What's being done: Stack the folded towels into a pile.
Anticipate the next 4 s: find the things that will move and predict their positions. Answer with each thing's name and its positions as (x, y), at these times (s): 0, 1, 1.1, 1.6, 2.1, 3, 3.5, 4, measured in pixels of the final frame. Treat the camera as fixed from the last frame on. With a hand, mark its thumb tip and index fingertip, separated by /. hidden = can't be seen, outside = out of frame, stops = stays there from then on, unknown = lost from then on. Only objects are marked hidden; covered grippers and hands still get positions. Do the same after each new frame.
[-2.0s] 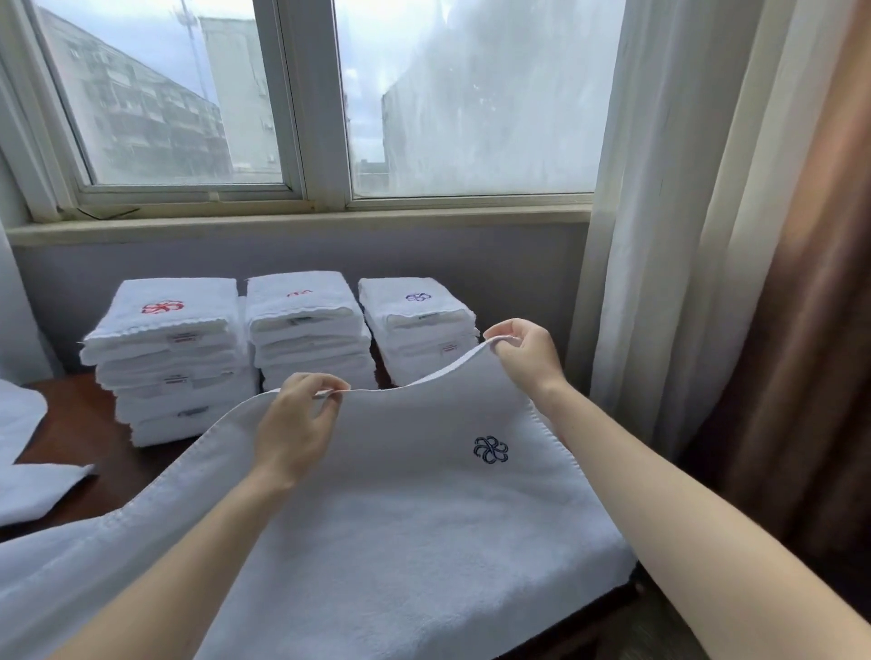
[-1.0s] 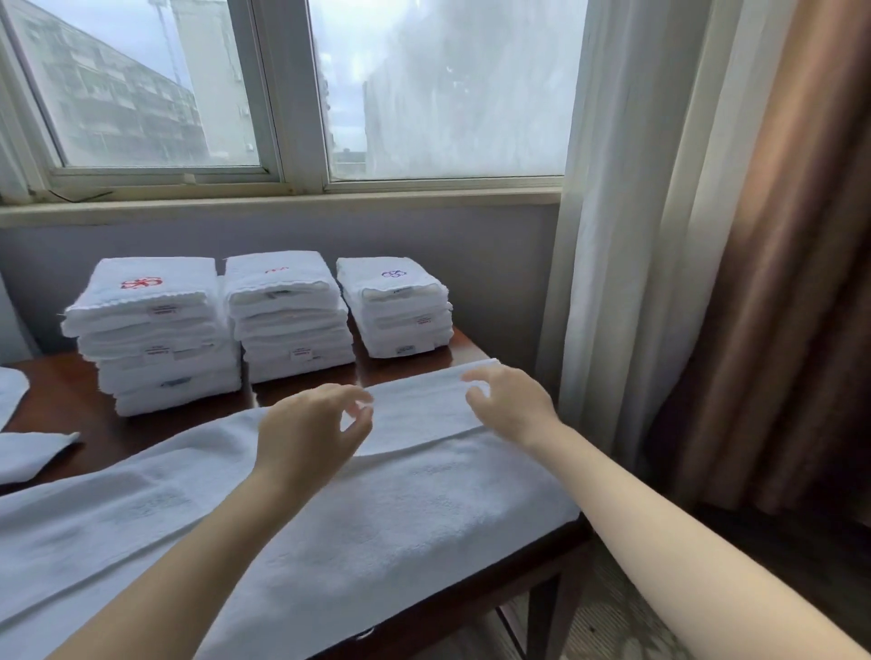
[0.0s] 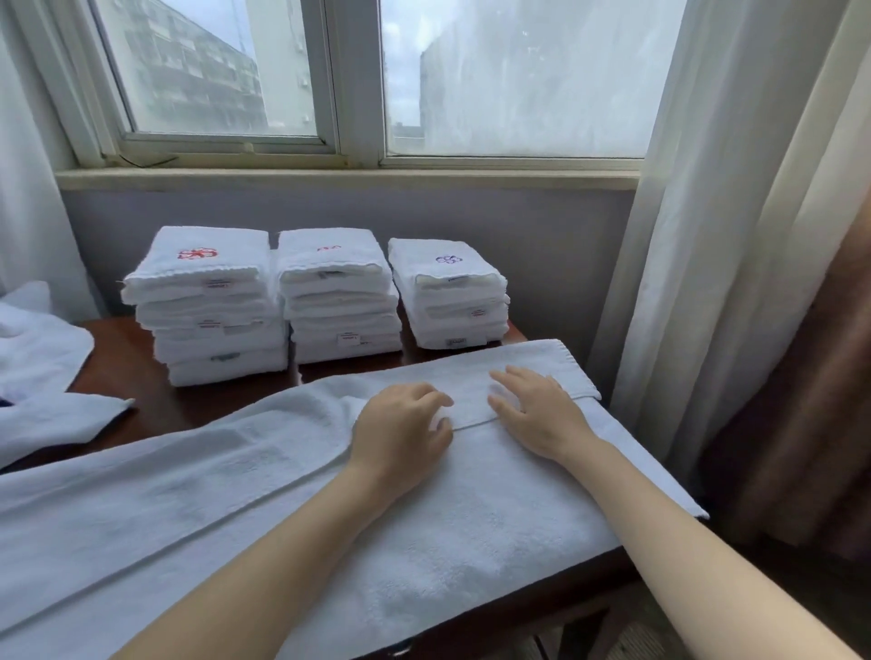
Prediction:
white towel with purple flower: (286, 490) (327, 479) (326, 472) (316, 469) (339, 466) (321, 506) (354, 526) (373, 449)
left hand: (444, 413)/(448, 403) outside outside outside outside outside/(4, 623) outside outside
right hand: (493, 393)/(491, 367) (99, 486)/(72, 474) (105, 489)/(73, 482) (86, 441)/(71, 410) (136, 456)/(124, 421) (74, 570)/(54, 554) outside/(44, 655) (188, 417)/(175, 412)

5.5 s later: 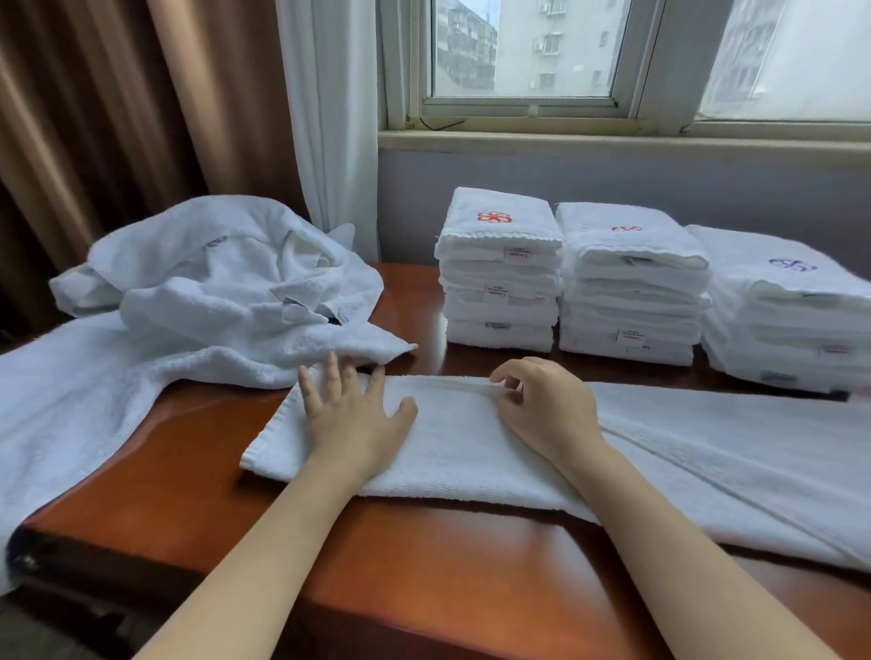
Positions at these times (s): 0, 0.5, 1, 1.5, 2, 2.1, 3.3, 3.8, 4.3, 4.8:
white towel with purple flower: (633, 456) (657, 460) (523, 431) (570, 437) (652, 462) (652, 463) (592, 452) (540, 442) (645, 456) (581, 454)
left hand: (406, 393)/(376, 355) (446, 405)/(453, 376) (685, 472)/(718, 438) (782, 437)/(743, 442) (748, 391)/(725, 396) (750, 397)/(732, 384) (579, 397)/(583, 389) (535, 385)/(527, 383) (460, 379)/(442, 378) (335, 377)/(327, 361)
right hand: (512, 392)/(492, 379) (546, 406)/(524, 388) (774, 500)/(738, 461) outside outside outside (681, 427)/(666, 389) (573, 444)/(580, 392) (498, 435)/(499, 388) (399, 443)/(406, 393)

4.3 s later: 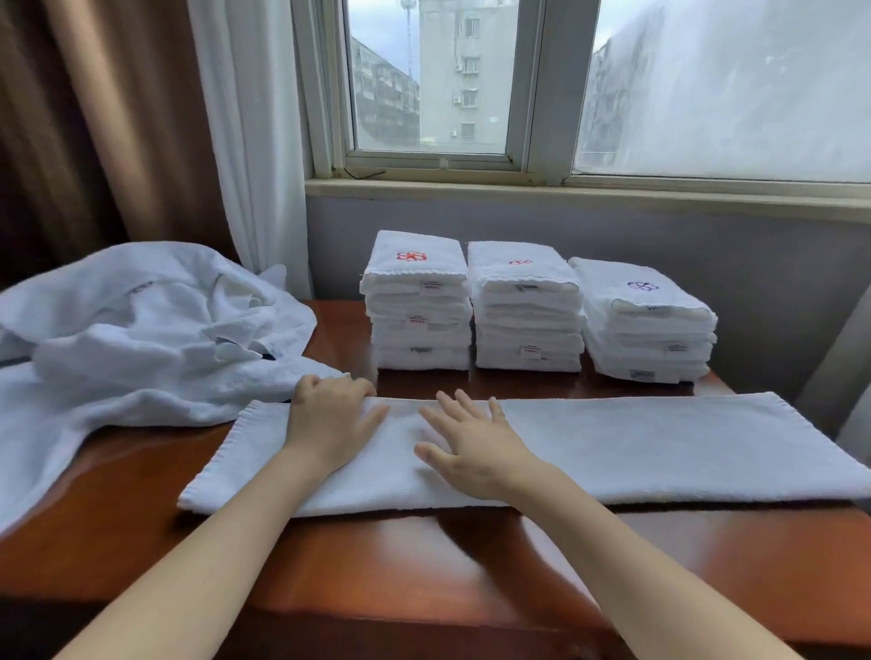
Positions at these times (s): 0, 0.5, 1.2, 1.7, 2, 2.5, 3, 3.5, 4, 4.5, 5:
white towel with purple flower: (544, 446) (492, 451) (496, 455) (577, 453) (648, 439) (660, 447) (595, 449) (502, 462) (481, 460) (500, 455) (483, 451)
left hand: (386, 397)/(371, 399) (269, 408)/(260, 394) (255, 402)/(230, 410) (386, 348)/(392, 335) (487, 321)/(499, 335) (517, 436)/(510, 403) (470, 444)/(461, 396) (453, 408)/(459, 393) (652, 474)/(659, 449) (672, 440)/(672, 407) (500, 380)/(506, 363)
right hand: (419, 441)/(421, 402) (331, 459)/(338, 416) (330, 464)/(337, 420) (402, 350)/(371, 363) (505, 393)/(479, 369) (566, 423)/(576, 366) (490, 439)/(493, 399) (513, 420)/(508, 389) (706, 450)/(715, 429) (696, 431)/(710, 388) (542, 380)/(527, 331)

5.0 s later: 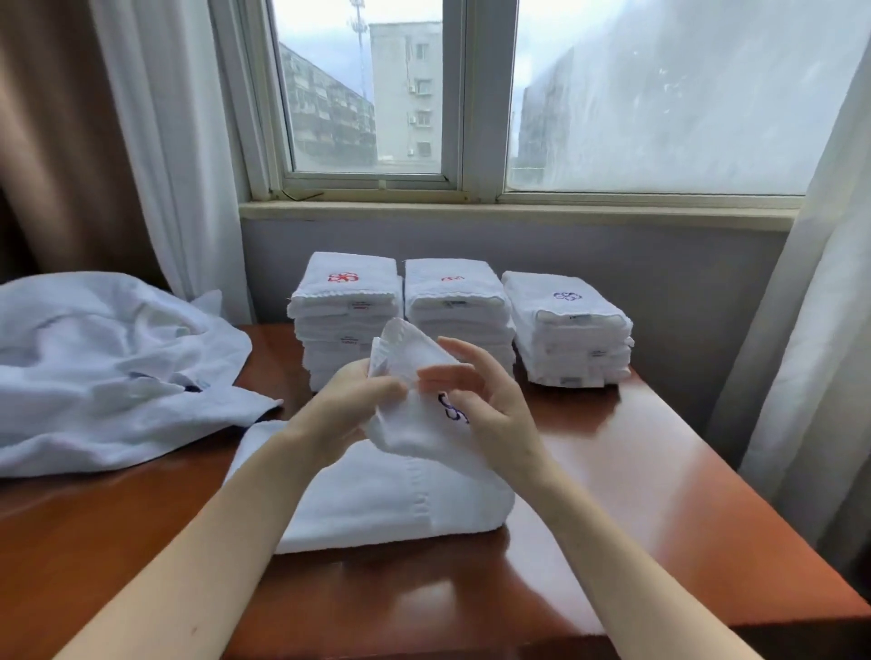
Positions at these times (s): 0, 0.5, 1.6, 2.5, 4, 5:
white towel with purple flower: (401, 469) (323, 472) (341, 481) (427, 503) (561, 264) (561, 279)
left hand: (415, 396)/(425, 379) (254, 437)/(271, 428) (304, 452)/(302, 416) (356, 519)/(377, 453) (526, 269)/(526, 226) (379, 352)/(383, 314)
right hand: (458, 394)/(438, 346) (346, 437)/(348, 405) (360, 443)/(352, 418) (476, 482)/(487, 440) (611, 265)/(601, 231) (438, 323)/(420, 295)

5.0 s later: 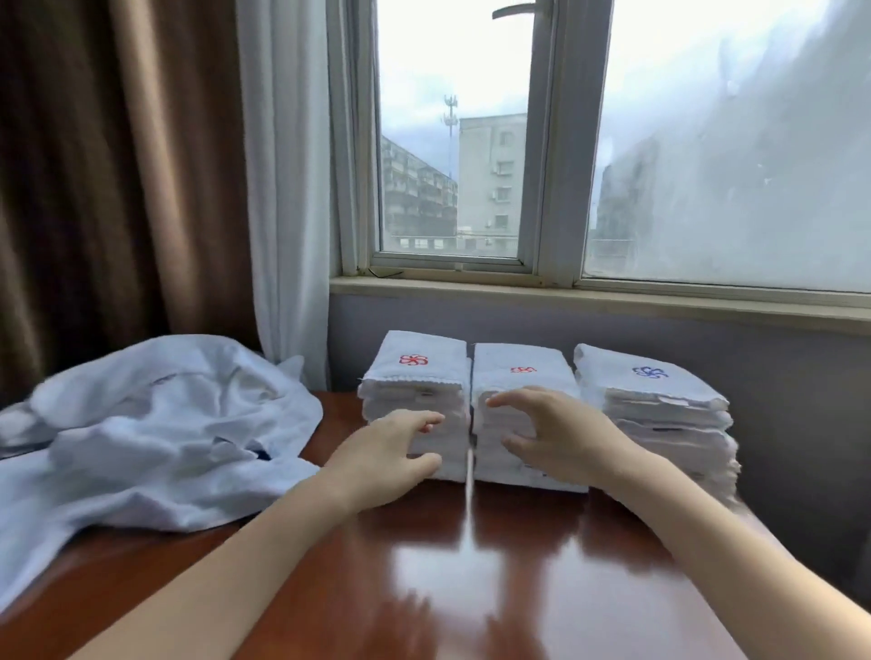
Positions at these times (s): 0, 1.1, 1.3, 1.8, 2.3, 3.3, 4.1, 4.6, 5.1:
white towel with red outline flower: (109, 476) outside outside (15, 595) (185, 630) (269, 601) (354, 562) (489, 659) outside
left hand: (437, 453)/(445, 410) (149, 523)/(163, 497) (161, 526)/(160, 541) (224, 572)/(219, 590) (391, 629)/(385, 644) (362, 524)/(325, 534) (543, 611)/(537, 586) (559, 540)/(569, 519) (525, 570)/(499, 550)
right hand: (501, 429)/(484, 395) (233, 519)/(227, 473) (239, 516)/(245, 497) (294, 587)/(311, 547) outside/(480, 619) (488, 556)/(510, 569) (639, 653)/(598, 595) (688, 561)/(676, 544) (666, 577)/(657, 567)

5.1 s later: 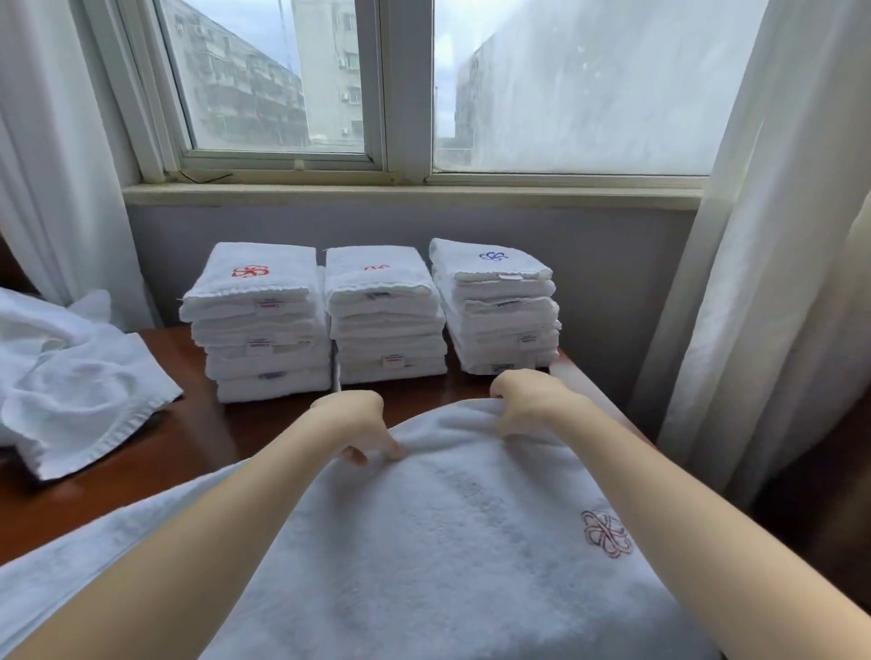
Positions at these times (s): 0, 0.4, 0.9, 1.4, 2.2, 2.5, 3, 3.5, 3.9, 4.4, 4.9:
white towel with red outline flower: (367, 544) (362, 526) (339, 506) (346, 527) (394, 542) (396, 538) (424, 542) (406, 515) (384, 494) (380, 509) (352, 539)
left hand: (399, 449)/(372, 439) (358, 387)/(347, 377) (366, 376)/(369, 375) (410, 426)/(397, 436) (495, 446)/(501, 413) (484, 425)/(491, 410) (273, 495)/(285, 446) (200, 517)/(198, 459) (191, 463)/(206, 425) (85, 411)/(108, 409) (9, 424)/(35, 434)
right hand: (514, 422)/(507, 416) (484, 381)/(480, 374) (501, 335)/(490, 335) (506, 389)/(511, 398) (524, 426)/(535, 406) (529, 414)/(537, 391) (329, 482)/(325, 430) (234, 509)/(246, 445) (237, 455)/(259, 402) (311, 417)/(298, 402) (319, 416)/(308, 406)

